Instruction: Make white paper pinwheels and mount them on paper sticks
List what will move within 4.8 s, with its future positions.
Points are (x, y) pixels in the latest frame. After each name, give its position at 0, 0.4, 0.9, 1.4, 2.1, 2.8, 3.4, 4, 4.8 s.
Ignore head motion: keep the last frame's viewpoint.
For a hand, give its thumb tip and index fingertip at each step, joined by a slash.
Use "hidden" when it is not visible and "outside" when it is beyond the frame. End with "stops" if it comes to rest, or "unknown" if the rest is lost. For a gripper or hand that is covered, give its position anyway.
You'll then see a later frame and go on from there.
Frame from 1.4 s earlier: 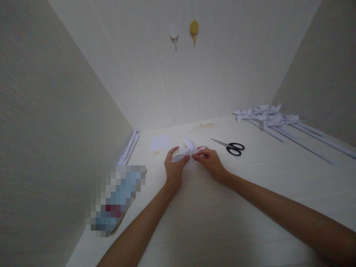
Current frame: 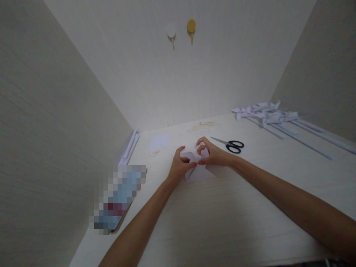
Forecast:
white paper pinwheel: (197, 165) (195, 160) (184, 153) (186, 151) (190, 150) (191, 150) (196, 166) (184, 196) (194, 189)
left hand: (197, 164)/(186, 147) (193, 159)/(179, 145) (180, 151)/(169, 144) (186, 152)/(172, 145) (191, 154)/(178, 145) (192, 155)/(177, 145) (192, 170)/(192, 152) (172, 189)/(193, 170) (186, 185)/(198, 167)
right hand: (200, 164)/(198, 147) (201, 150)/(201, 139) (196, 166)/(190, 161) (190, 160)/(192, 161) (193, 153)/(198, 157) (193, 153)/(197, 157) (205, 142)/(207, 148) (153, 155)/(155, 154) (164, 143)/(167, 144)

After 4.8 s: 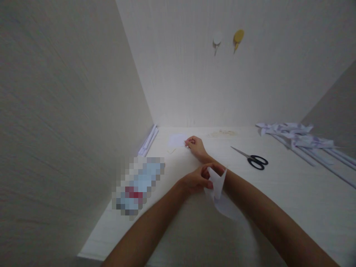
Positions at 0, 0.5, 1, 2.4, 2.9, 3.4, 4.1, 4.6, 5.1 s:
white paper pinwheel: (219, 191) (214, 189) (185, 156) (213, 160) stops
wooden toothpick: hidden (173, 150) (206, 139) (217, 165) (217, 166) (217, 165) stops
left hand: (215, 187)/(223, 172) (208, 185)/(218, 171) (186, 158)/(190, 147) (213, 163)/(204, 153) (213, 164)/(205, 154) (213, 164)/(205, 155) (213, 163)/(206, 153) (212, 162)/(203, 151) (213, 162)/(203, 151)
right hand: (185, 141)/(187, 143) (177, 141)/(178, 143) (207, 137)/(209, 140) (219, 166)/(221, 171) (218, 168)/(221, 174) (218, 167)/(221, 173) (219, 165)/(219, 165) (218, 164)/(218, 166) (219, 164)/(217, 166)

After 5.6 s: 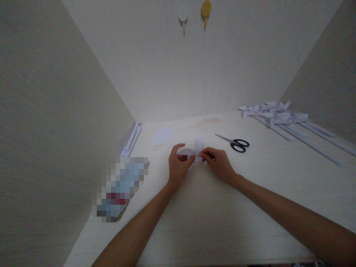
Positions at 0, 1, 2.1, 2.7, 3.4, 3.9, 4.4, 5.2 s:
right hand: (200, 155)/(200, 158) (200, 153)/(201, 157) (199, 159)/(199, 162) (199, 158)/(195, 153) (200, 158)/(196, 157) stops

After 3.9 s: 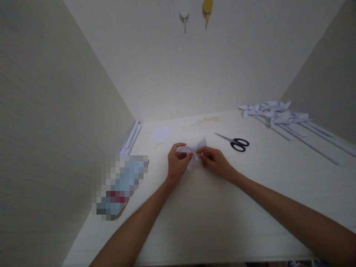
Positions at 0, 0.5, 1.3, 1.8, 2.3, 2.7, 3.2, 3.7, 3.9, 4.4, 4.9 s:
right hand: (200, 156)/(197, 156) (199, 157)/(197, 156) (200, 156)/(196, 155) (200, 156)/(196, 156) (200, 156)/(196, 156) (200, 157)/(197, 156) (201, 156)/(204, 151) (199, 155)/(200, 158) stops

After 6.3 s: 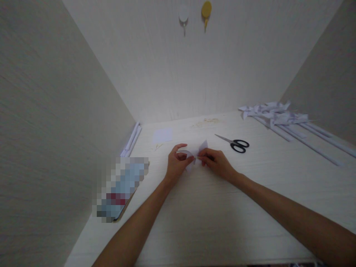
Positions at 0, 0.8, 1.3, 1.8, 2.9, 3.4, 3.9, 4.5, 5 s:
right hand: (200, 158)/(199, 160) (201, 153)/(207, 151) stops

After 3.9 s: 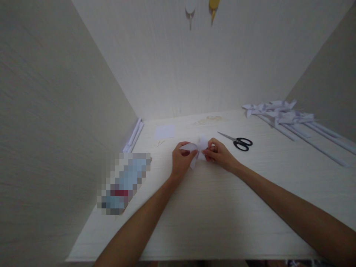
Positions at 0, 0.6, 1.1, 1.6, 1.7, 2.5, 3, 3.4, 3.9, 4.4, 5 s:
white paper pinwheel: (198, 150) (198, 149) (198, 149) (198, 149) (198, 149) (199, 148) (198, 148) (199, 148) (202, 147) (203, 147) (207, 146)
left hand: (198, 151)/(191, 145) (197, 153)/(191, 144) (196, 151)/(187, 142) (196, 151)/(188, 142) (196, 151)/(188, 142) (198, 150)/(191, 143) (193, 146)/(197, 152) (195, 147)/(199, 151) (197, 149)/(203, 149) (200, 155)/(205, 144) (201, 158)/(207, 148)

